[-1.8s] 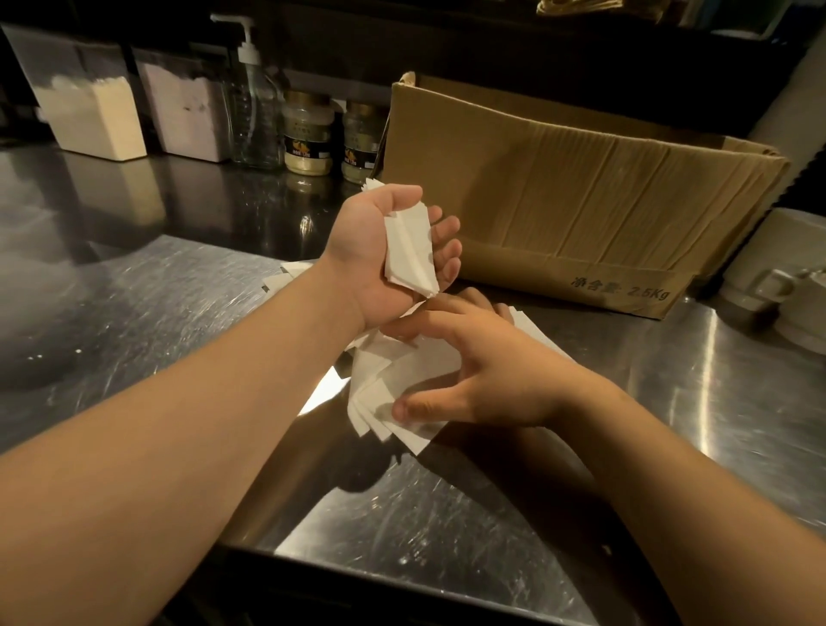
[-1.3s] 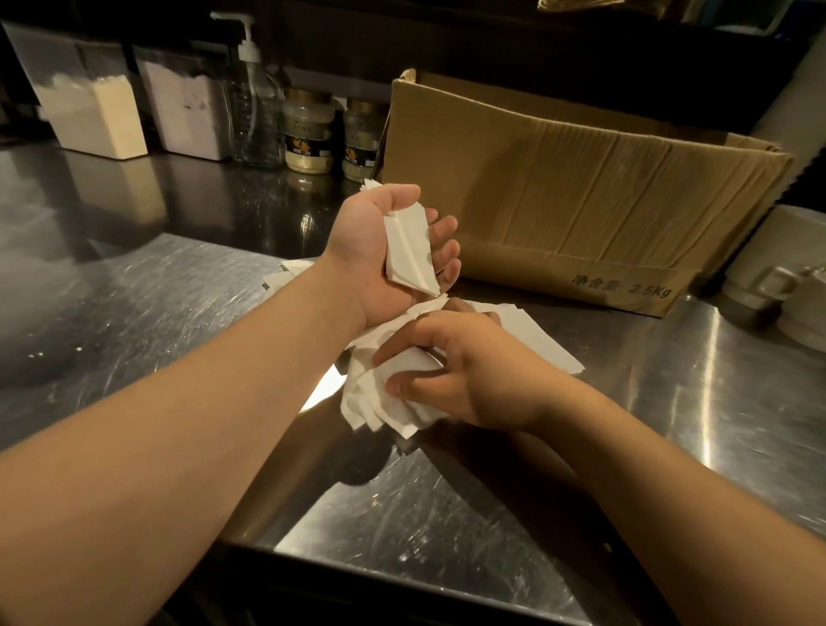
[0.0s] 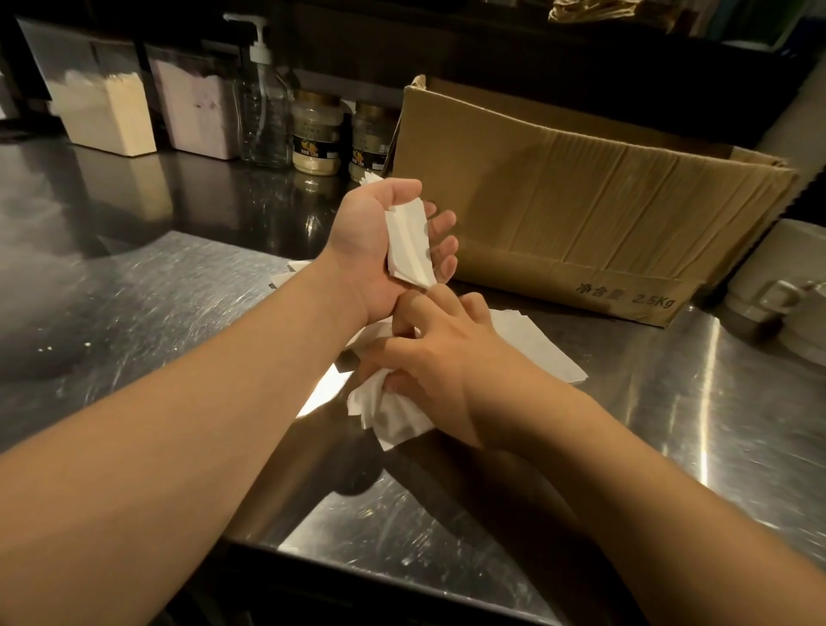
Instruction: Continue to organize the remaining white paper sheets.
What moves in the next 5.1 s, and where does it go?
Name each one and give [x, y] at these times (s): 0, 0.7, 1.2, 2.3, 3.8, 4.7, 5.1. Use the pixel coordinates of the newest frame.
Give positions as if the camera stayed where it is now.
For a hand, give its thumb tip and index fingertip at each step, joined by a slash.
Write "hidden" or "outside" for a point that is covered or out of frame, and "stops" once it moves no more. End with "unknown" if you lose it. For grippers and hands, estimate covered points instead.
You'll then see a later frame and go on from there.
stack of white paper sheets: [408, 240] [405, 238] [412, 249] [440, 265] [431, 255] [423, 251] [447, 284]
white paper sheet: [394, 403] [448, 323] [468, 346] [465, 258] hidden hidden hidden
white paper sheet: hidden hidden hidden [469, 373] [474, 365] [480, 344] [478, 274]
left hand: [422, 193]/[441, 211] [423, 193]/[437, 209] [428, 206]/[446, 219] [468, 224]/[505, 242] [438, 192]/[484, 232] [436, 195]/[460, 220] [482, 226]/[509, 255]
right hand: [382, 378]/[343, 352] [482, 294]/[475, 304] [484, 307]/[494, 313] [505, 250]/[492, 262] [461, 330]/[478, 308] [499, 306]/[491, 311] [512, 252]/[505, 242]

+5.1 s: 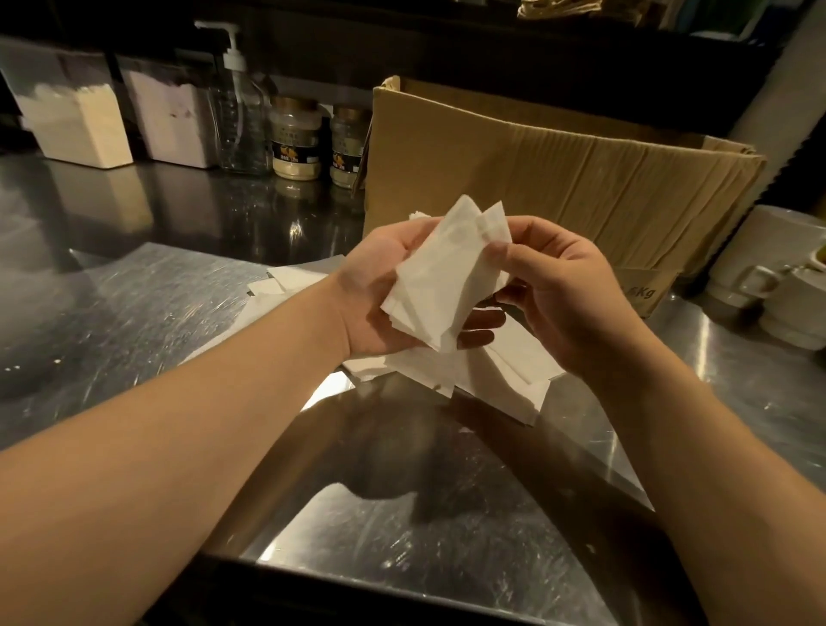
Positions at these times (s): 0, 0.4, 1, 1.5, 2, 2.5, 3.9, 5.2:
stack of white paper sheets: [423, 284] [432, 292] [438, 305] [434, 293] [399, 246] [396, 247] [394, 250] [394, 255]
white paper sheet: [448, 272] [451, 282] [448, 306] hidden hidden hidden hidden hidden
white paper sheet: hidden hidden hidden hidden [432, 346] [451, 334] [480, 346] [456, 337]
left hand: [454, 224]/[485, 252] [455, 212]/[485, 252] [466, 238]/[492, 271] [474, 246]/[483, 270] [406, 188]/[436, 216] [398, 194]/[431, 220] [395, 196]/[424, 220] [398, 202]/[424, 225]
right hand: [485, 249]/[478, 239] [492, 244]/[486, 243] [481, 264]/[475, 264] [487, 242]/[499, 217] [413, 367]/[421, 328] [453, 298]/[454, 310] [501, 331]/[505, 350] [454, 317]/[465, 314]

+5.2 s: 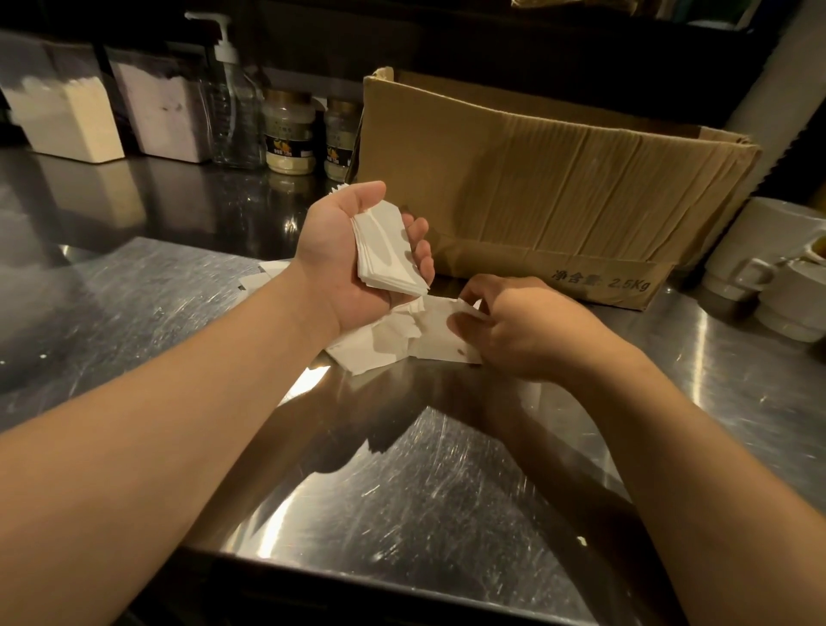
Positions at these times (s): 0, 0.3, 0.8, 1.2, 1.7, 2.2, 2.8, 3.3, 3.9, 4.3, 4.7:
stack of white paper sheets: [386, 248] [387, 247] [393, 254] [402, 273] [429, 288] [424, 296] [439, 295] [434, 295] [440, 291] [433, 301] [431, 300]
white paper sheet: [449, 330] [460, 324] [476, 282] [438, 279] [434, 293] [427, 304] hidden hidden hidden hidden hidden
left hand: [389, 193]/[416, 217] [389, 193]/[416, 216] [414, 204]/[431, 223] [436, 217]/[466, 239] [445, 207]/[466, 244] [438, 202]/[463, 245] [444, 206]/[480, 260] [446, 202]/[478, 250] [444, 211]/[479, 252] [470, 242]/[485, 259] [455, 276]/[491, 276]
right hand: [447, 310]/[458, 307] [469, 294]/[486, 310] [491, 240]/[485, 243] [469, 254]/[462, 257] [456, 248]/[488, 236] [440, 268]/[453, 247] [474, 240]/[475, 227] [469, 233]/[470, 231] [476, 243]/[470, 248] [473, 243]/[466, 239] [466, 266]/[459, 228]

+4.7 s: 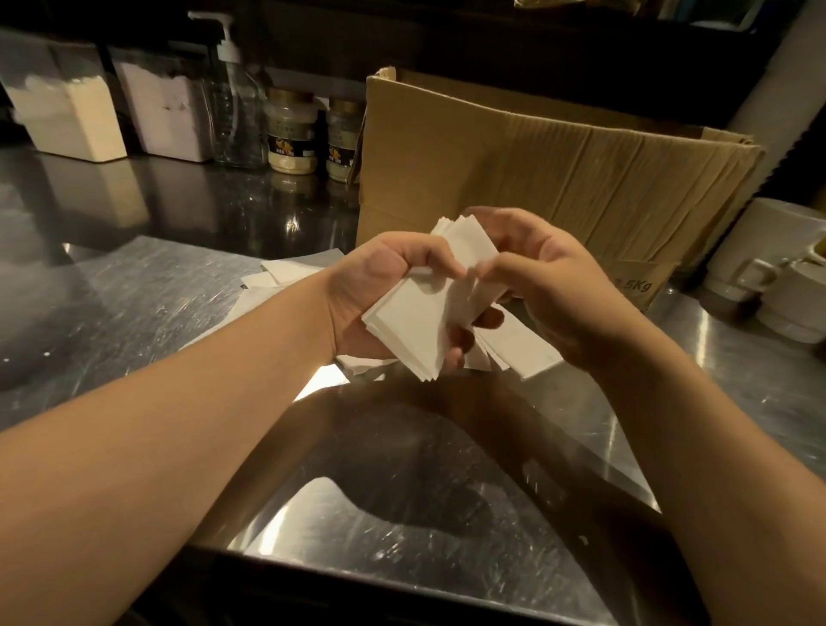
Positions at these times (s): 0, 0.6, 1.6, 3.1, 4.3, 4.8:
stack of white paper sheets: [434, 299] [484, 291] [503, 372] [489, 358] [494, 365] [495, 367]
left hand: [458, 276]/[493, 275] [475, 237]/[515, 288] [498, 387]/[489, 356] [483, 370]/[476, 338] [483, 376]/[486, 349] [488, 378]/[487, 349]
right hand: [468, 266]/[462, 227] [510, 296]/[511, 270] [506, 384]/[513, 330] [539, 356]/[543, 303] [575, 320]/[574, 321] [651, 280]/[650, 277]

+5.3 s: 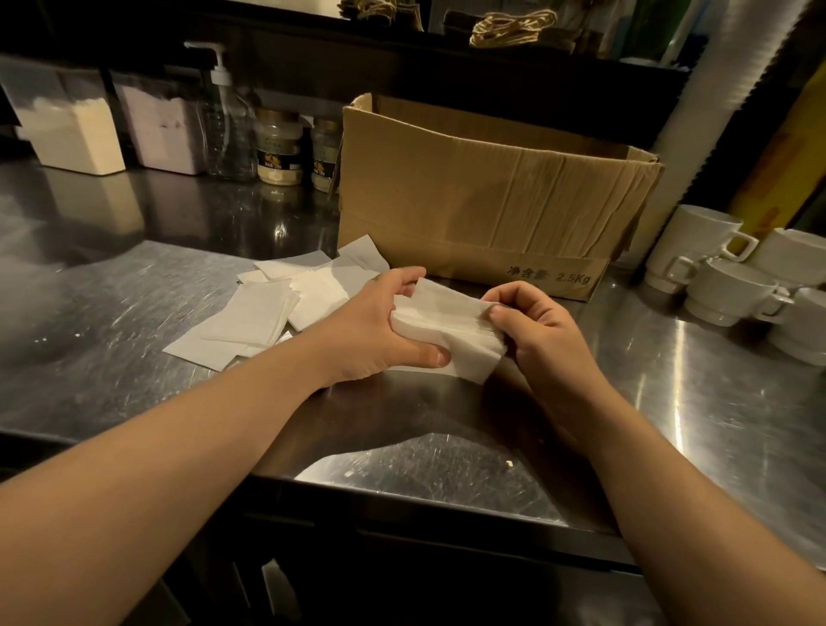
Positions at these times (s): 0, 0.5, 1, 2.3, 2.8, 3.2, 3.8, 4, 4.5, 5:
left hand: [446, 358]/[429, 272] [445, 345]/[440, 304] [450, 345]/[441, 332] [452, 345]/[438, 316] [450, 346]/[434, 317] [449, 346]/[435, 322] [452, 361]/[445, 316] [456, 365]/[448, 318] [449, 352]/[439, 329] [448, 339]/[443, 324]
right hand: [490, 310]/[478, 310] [449, 347]/[450, 316] [459, 343]/[464, 328] [485, 333]/[491, 323] [483, 332]/[487, 315] [485, 331]/[484, 327] [461, 349]/[475, 315] [465, 346]/[471, 319] [471, 347]/[472, 318] [466, 352]/[467, 328]

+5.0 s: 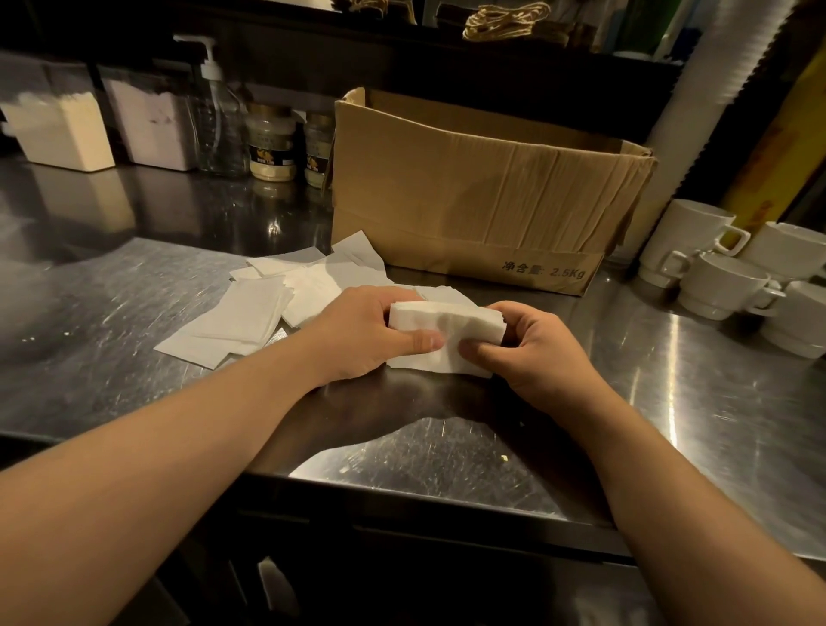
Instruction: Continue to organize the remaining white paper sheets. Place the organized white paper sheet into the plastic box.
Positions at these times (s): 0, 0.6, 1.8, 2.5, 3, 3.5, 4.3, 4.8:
stack of white paper sheets: [445, 336] [442, 285] outside outside outside outside outside hidden
left hand: [442, 335]/[437, 320] [433, 306]/[431, 283] outside outside outside outside outside outside
right hand: [461, 348]/[461, 324] [441, 264]/[440, 244] outside outside outside outside outside outside

